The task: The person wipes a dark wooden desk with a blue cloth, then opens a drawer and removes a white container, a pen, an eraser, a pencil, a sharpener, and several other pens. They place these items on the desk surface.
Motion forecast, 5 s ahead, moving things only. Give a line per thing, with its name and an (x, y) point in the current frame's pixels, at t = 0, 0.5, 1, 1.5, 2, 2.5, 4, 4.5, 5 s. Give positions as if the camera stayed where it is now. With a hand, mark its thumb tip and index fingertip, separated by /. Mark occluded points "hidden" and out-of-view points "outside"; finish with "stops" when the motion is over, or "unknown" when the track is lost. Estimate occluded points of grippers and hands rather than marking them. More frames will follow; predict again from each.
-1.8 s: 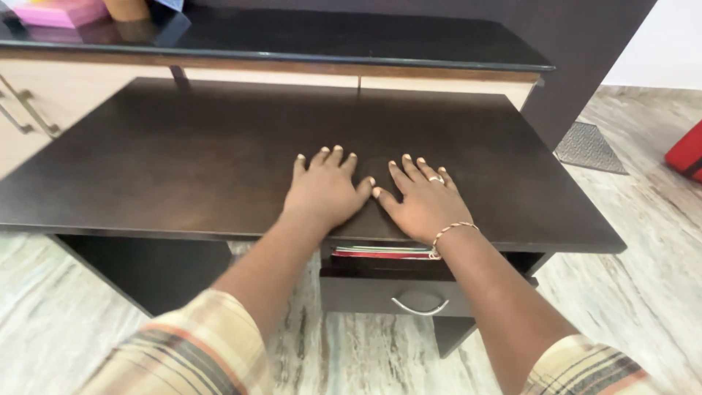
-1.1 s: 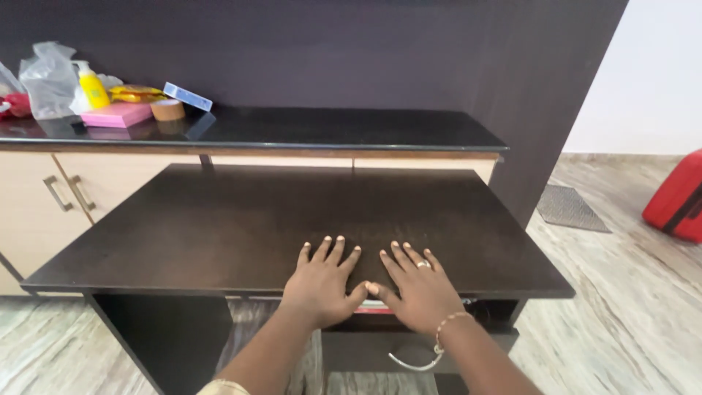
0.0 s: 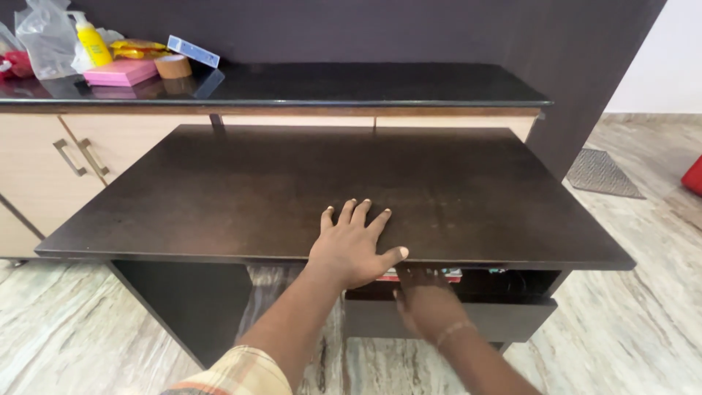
blue folded cloth pouch: hidden hidden hidden (392, 277) (407, 277) (398, 218) (299, 183) (277, 178) (277, 178)
left hand: (404, 253)/(384, 209) (404, 254)/(383, 209) (404, 253)/(381, 208) (406, 251)/(383, 207) (404, 231)/(386, 209) (384, 214)/(371, 215) (319, 207)/(316, 185) (317, 198)/(300, 168) (326, 204)/(311, 172)
right hand: (396, 290)/(399, 260) (386, 283)/(396, 276) (382, 248)/(386, 216) (412, 292)/(413, 275) (432, 280)/(433, 273) (418, 216)/(404, 222) (397, 211)/(397, 219) (398, 214)/(397, 219) (397, 218)/(393, 219)

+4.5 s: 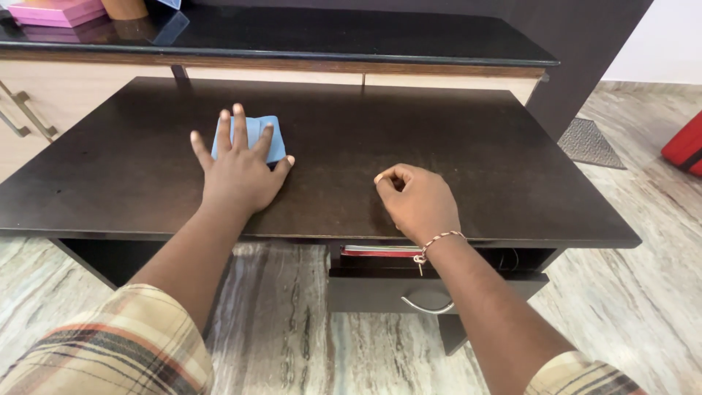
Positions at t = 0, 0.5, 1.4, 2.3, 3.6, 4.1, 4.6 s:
dark drawer with metal handle: (428, 294) (428, 294) (428, 294) (425, 351) (449, 375) (438, 360) (438, 360)
white container lid: hidden hidden hidden (381, 286) (381, 286) (393, 325) (390, 325)
left hand: (289, 161)/(270, 128) (299, 169)/(283, 132) (356, 321)/(374, 273) (370, 394)/(371, 325) outside/(340, 323) outside/(372, 322) outside/(376, 333)
right hand: (379, 181)/(378, 187) (377, 185)/(374, 186) (373, 210)/(365, 201) (373, 209)/(367, 203) (395, 231)/(381, 225) (405, 313)/(408, 276) (413, 323)/(430, 294)

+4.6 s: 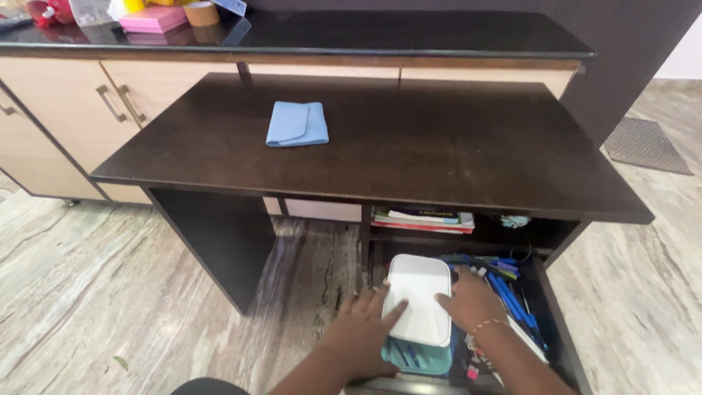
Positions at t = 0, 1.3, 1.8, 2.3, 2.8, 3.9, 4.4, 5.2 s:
white container lid: (418, 298) (405, 163) (368, 158) (355, 141) (350, 131) (349, 124) stops
dark pen with blue cap: hidden (417, 282) hidden hidden hidden (418, 309) (418, 291) (444, 152)
left hand: (398, 379)/(405, 299) (350, 185)/(398, 157) (348, 187)/(361, 147) (343, 155)/(338, 140) (350, 154)/(338, 133) (360, 168)/(353, 141) stops
right hand: (440, 299)/(457, 275) (440, 146)/(434, 158) (418, 153)/(421, 163) (425, 146)/(420, 155) (424, 155)/(421, 158) (439, 301)/(424, 298) (433, 287)/(432, 282) (449, 160)/(452, 155)

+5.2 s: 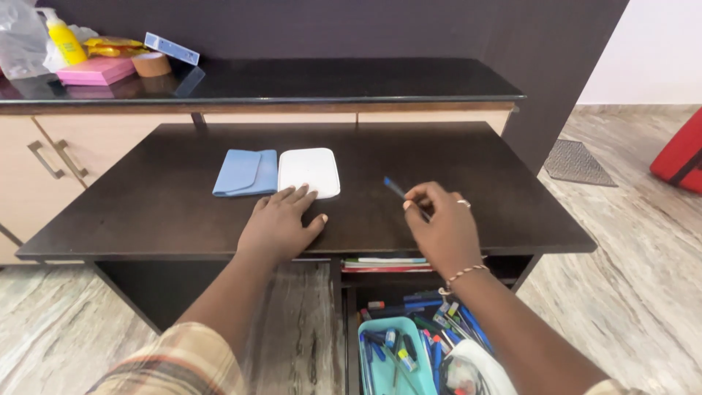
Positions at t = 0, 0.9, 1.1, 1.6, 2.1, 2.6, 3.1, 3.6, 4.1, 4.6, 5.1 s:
dark pen with blue cap: (404, 195) (373, 192) (379, 190) stops
blue and white eraser: (391, 338) (391, 338) (391, 338) (391, 338) (391, 338) (391, 337) (392, 337) (396, 300) (401, 246) (346, 205) (339, 203)
left hand: (321, 218)/(312, 190) (323, 217)/(310, 183) (321, 216)/(310, 183) (317, 215)/(305, 190) (389, 310)/(399, 287) (403, 371)/(406, 349) (401, 371)/(401, 361) (401, 368)/(406, 364) (386, 279)/(402, 260) (335, 222)/(348, 218) (341, 222)/(356, 210)
right hand: (409, 207)/(412, 202) (369, 218)/(377, 206) (368, 215)/(369, 189) (415, 219)/(418, 198) (419, 221)/(423, 203) stops

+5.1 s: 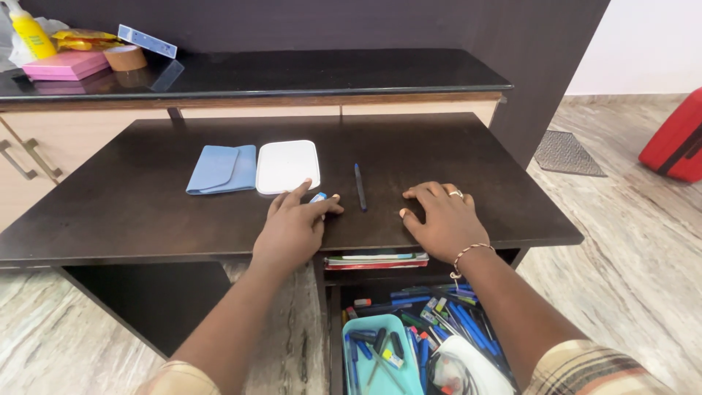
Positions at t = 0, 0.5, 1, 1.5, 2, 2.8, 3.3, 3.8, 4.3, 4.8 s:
yellow eraser with sleeve: (393, 358) (393, 358) (393, 358) (393, 358) (386, 362) (366, 244) (374, 208) (367, 192) stops
left hand: (322, 218)/(338, 205) (342, 223)/(338, 187) (343, 222)/(338, 192) (345, 223)/(338, 193) (345, 224)/(338, 193) (346, 225)/(339, 194) (342, 225)/(337, 195) (343, 227)/(337, 196) (346, 226)/(337, 191) (343, 226)/(329, 211)
right hand: (404, 216)/(409, 197) (408, 218)/(407, 198) (387, 283)/(380, 264) (406, 357)/(396, 342) (397, 364)/(389, 355) (374, 253)/(373, 240) (377, 217)/(378, 204) (371, 193)/(369, 187) (385, 199)/(387, 183) (418, 207)/(420, 196)

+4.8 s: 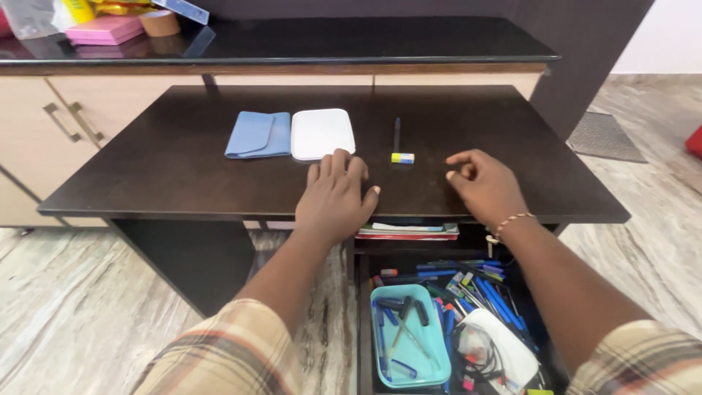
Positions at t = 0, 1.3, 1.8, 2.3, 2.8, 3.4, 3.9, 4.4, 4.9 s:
pale green translucent pen: (409, 332) (409, 332) (409, 332) (421, 338) (376, 194) (381, 183) stops
left hand: (376, 191)/(362, 176) (390, 256)/(386, 207) (393, 341)/(406, 331) (401, 323)/(411, 319) (364, 212)/(363, 197) (364, 188)/(351, 187) (361, 181)/(342, 176) (359, 185)/(339, 171) (380, 235)/(342, 195)
right hand: (451, 176)/(453, 166) (447, 178)/(444, 171) (445, 179)/(442, 173) stops

